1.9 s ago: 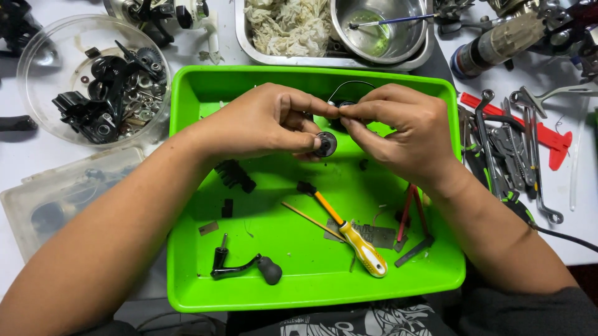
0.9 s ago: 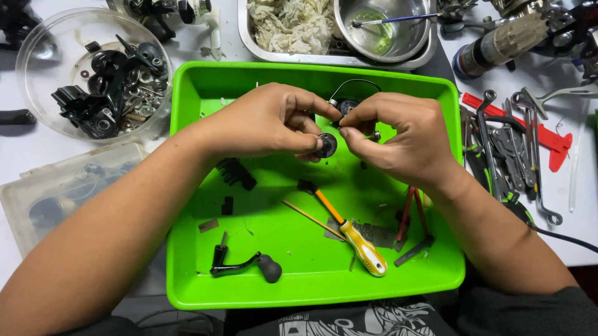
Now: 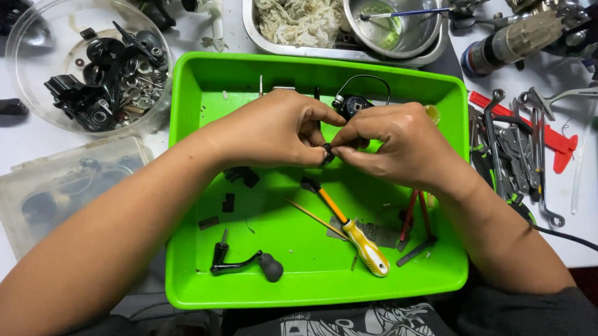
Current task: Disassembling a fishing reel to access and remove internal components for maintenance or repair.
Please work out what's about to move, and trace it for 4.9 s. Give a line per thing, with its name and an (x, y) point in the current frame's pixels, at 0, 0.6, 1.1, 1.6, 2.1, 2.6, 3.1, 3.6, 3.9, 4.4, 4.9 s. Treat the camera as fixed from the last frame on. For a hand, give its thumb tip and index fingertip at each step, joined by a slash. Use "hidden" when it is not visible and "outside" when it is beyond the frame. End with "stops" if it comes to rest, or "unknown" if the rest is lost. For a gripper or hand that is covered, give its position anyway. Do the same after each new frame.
left hand: (321, 157)/(347, 131) (327, 154)/(356, 131) (336, 147)/(355, 138) (341, 141)/(357, 134) (334, 136)/(353, 123) (340, 143)/(357, 120) (330, 143)/(349, 111) (330, 143)/(349, 110) (322, 148)/(349, 112) (329, 143)/(351, 105) (327, 143)/(350, 103)
right hand: (334, 149)/(339, 146) (339, 151)/(337, 143) (338, 149)/(336, 139) (341, 138)/(336, 132) (342, 138)/(335, 133) (341, 138)/(339, 133) (339, 138)/(337, 135) (340, 139)/(335, 134) (342, 144)/(336, 140) (342, 131)/(340, 126) (341, 136)/(336, 131)

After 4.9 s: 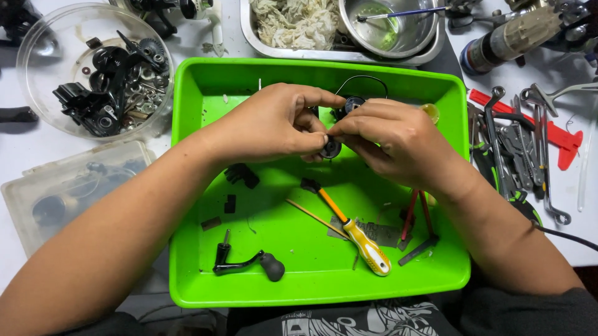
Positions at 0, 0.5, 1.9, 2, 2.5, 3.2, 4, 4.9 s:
small round black reel part: (331, 147) (332, 149) (332, 119) (332, 113) (330, 100) (332, 93) stops
yellow-handled screwdriver with orange shaft: (351, 228) (351, 228) (351, 228) (353, 227) (368, 222) (386, 152) stops
left hand: (324, 144)/(346, 104) (327, 147)/(348, 112) (331, 114)/(343, 96) (329, 107)/(345, 89) (326, 93)/(337, 88) (327, 91)/(337, 81) (329, 96)/(340, 84) (330, 96)/(343, 79)
right hand: (337, 136)/(332, 132) (334, 142)/(333, 133) (349, 212)/(362, 194) (342, 246)/(364, 223) (376, 243)/(367, 217) (392, 172)/(388, 138) (390, 170)/(387, 137) (380, 168)/(392, 141)

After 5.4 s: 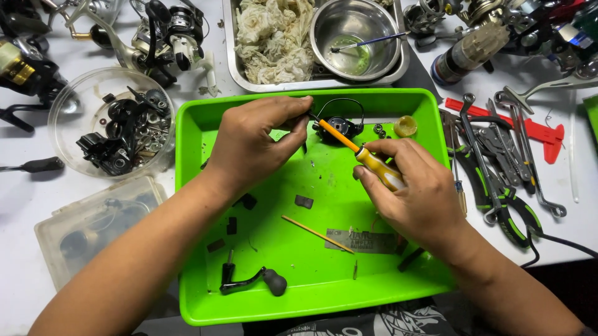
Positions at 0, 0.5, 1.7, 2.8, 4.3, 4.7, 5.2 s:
left hand: (306, 122)/(311, 105) (308, 124)/(312, 108) (307, 127)/(312, 100) (307, 127)/(309, 93) stops

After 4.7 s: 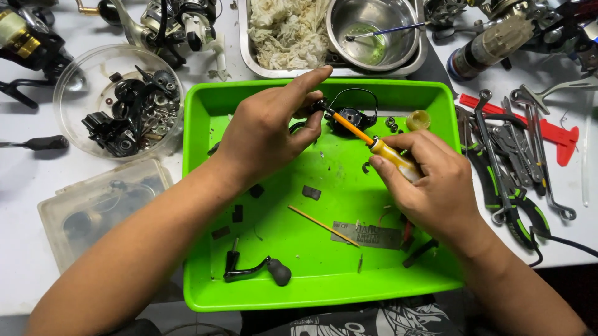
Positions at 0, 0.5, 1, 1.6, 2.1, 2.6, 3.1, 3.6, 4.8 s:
small round black reel part: (317, 105) (317, 107) (319, 112) (322, 114) (327, 116) (316, 92) (319, 95) (336, 126) (327, 135)
yellow-handled screwdriver with orange shaft: (377, 147) (375, 148) (375, 154) (374, 157) (377, 160) (392, 149) (373, 96) (370, 107) (362, 115)
left hand: (316, 114)/(327, 72) (312, 114)/(328, 77) (312, 116)/(331, 81) (318, 117)/(337, 84) (321, 119)/(342, 91) (316, 102)/(319, 60) (318, 111)/(323, 78) (329, 127)/(335, 111) (325, 133)/(344, 130)
right hand: (374, 159)/(384, 147) (378, 161)/(379, 151) (376, 161)/(374, 161) (376, 163)/(368, 157) (379, 162)/(372, 162) (397, 155)/(387, 146) (338, 109)/(339, 102) (345, 115)/(346, 124) (334, 125)/(329, 126)

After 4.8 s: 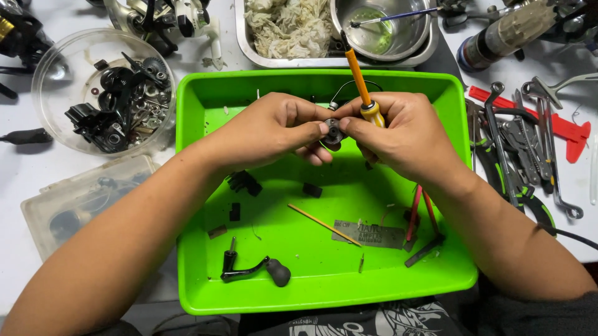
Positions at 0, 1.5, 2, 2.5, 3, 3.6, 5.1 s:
small round black reel part: (332, 131) (312, 88) (324, 116) (325, 127) (325, 125) (329, 123) (291, 54)
yellow-handled screwdriver with orange shaft: (370, 109) (338, 167) (376, 115) (364, 126) (365, 124) (370, 118) (351, 105)
left hand: (330, 129)/(350, 124) (309, 87)/(319, 90) (322, 116)/(333, 109) (323, 128)/(339, 126) (321, 126)/(335, 132) (324, 126)/(339, 126) (285, 54)/(293, 41)
right hand: (339, 120)/(334, 121) (344, 173)/(352, 166) (348, 119)/(350, 122) (347, 125)/(338, 113) (338, 120)/(338, 112) (332, 125)/(340, 116) (344, 116)/(345, 92)

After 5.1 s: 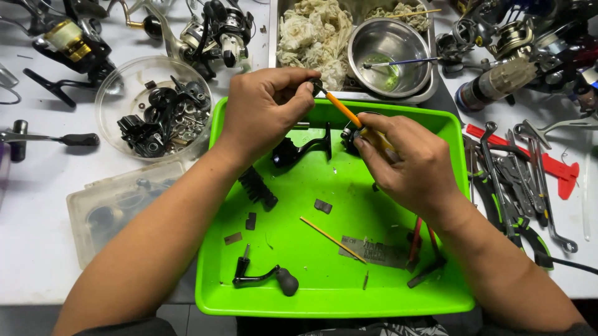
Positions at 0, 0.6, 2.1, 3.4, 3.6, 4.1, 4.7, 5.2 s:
yellow-handled screwdriver with orange shaft: (363, 131) (364, 130) (372, 125) (373, 124) (369, 128) stops
left hand: (312, 86)/(318, 77) (310, 86)/(318, 73) (319, 93)/(321, 69) (318, 95)/(319, 75) stops
right hand: (357, 140)/(359, 119) (363, 139)/(360, 121) (369, 130)/(372, 118) (369, 132)/(378, 118) (362, 140)/(372, 120) (365, 139)/(375, 121) (374, 133)/(364, 139) (372, 136)/(367, 127)

